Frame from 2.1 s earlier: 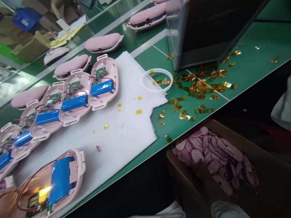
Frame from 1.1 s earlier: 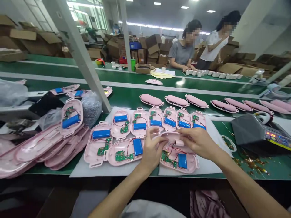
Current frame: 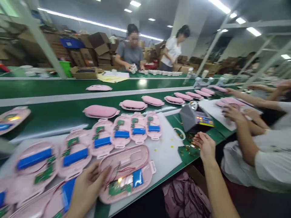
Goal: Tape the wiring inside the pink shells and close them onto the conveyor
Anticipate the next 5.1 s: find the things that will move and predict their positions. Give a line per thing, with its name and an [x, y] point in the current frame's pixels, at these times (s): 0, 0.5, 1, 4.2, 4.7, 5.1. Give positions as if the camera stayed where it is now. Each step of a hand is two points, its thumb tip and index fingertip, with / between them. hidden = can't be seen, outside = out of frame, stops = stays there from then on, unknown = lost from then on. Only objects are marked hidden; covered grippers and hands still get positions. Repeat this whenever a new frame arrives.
pink lid with wires: [124, 160] [136, 160] [144, 157] hidden [100, 112] [100, 112]
left hand: [117, 165]/[112, 165] [118, 174]/[120, 161] [118, 175]/[121, 167] unknown
right hand: [198, 131]/[199, 134] [120, 165]/[125, 165] [125, 159]/[132, 155] unknown

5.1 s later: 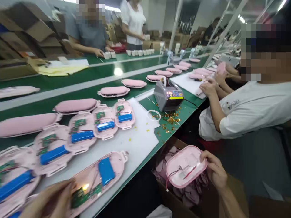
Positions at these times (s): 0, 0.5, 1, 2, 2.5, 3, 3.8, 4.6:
pink lid with wires: [186, 166] [114, 157] [110, 159] [83, 173] [84, 171] [85, 170] [104, 158] [103, 158]
right hand: [205, 164]/[202, 163] [105, 165]/[112, 142] [98, 173]/[111, 150] [56, 182]/[60, 174] [169, 102]/[166, 107] [171, 112]/[171, 112] [74, 176]/[81, 173] [67, 178]/[75, 175]

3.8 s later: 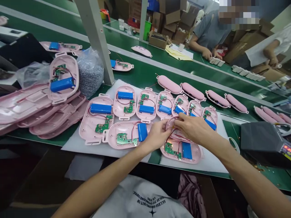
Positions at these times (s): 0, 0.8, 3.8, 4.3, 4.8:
pink lid with wires: [177, 127] [178, 127] hidden [172, 73] [172, 73]
pink base shell with battery: [121, 65] [121, 65] hidden hidden [189, 142]

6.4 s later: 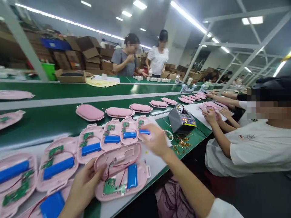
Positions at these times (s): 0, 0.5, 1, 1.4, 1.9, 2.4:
pink lid with wires: [118, 160] [115, 159] [112, 158] [117, 164] [123, 162] [124, 161]
piece of amber tape: hidden hidden hidden [123, 161] [114, 165] [106, 168]
right hand: [143, 133]/[143, 128] [192, 124]/[192, 122] [184, 132]/[183, 134] [127, 158]/[130, 163] [110, 164]/[115, 165] [113, 157]/[116, 152]

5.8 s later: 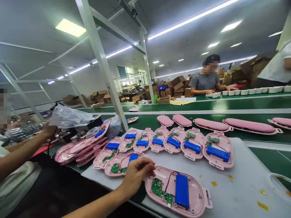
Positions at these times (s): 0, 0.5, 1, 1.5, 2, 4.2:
pink base shell with battery: [175, 191] [175, 180] [172, 177] [160, 182] [168, 177] [168, 177]
pink lid with wires: hidden hidden hidden [179, 173] [168, 171] [167, 153]
left hand: [154, 164]/[154, 167] [162, 159]/[158, 157] [160, 156]/[160, 156] [154, 161]/[156, 164] [155, 160]/[156, 162] [160, 149]/[158, 148]

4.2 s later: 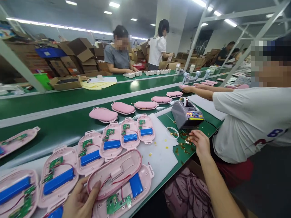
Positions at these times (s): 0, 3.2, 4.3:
pink lid with wires: [115, 174] hidden [115, 185]
right hand: [191, 132]/[191, 133] [191, 123]/[189, 125] [112, 204]/[121, 208]

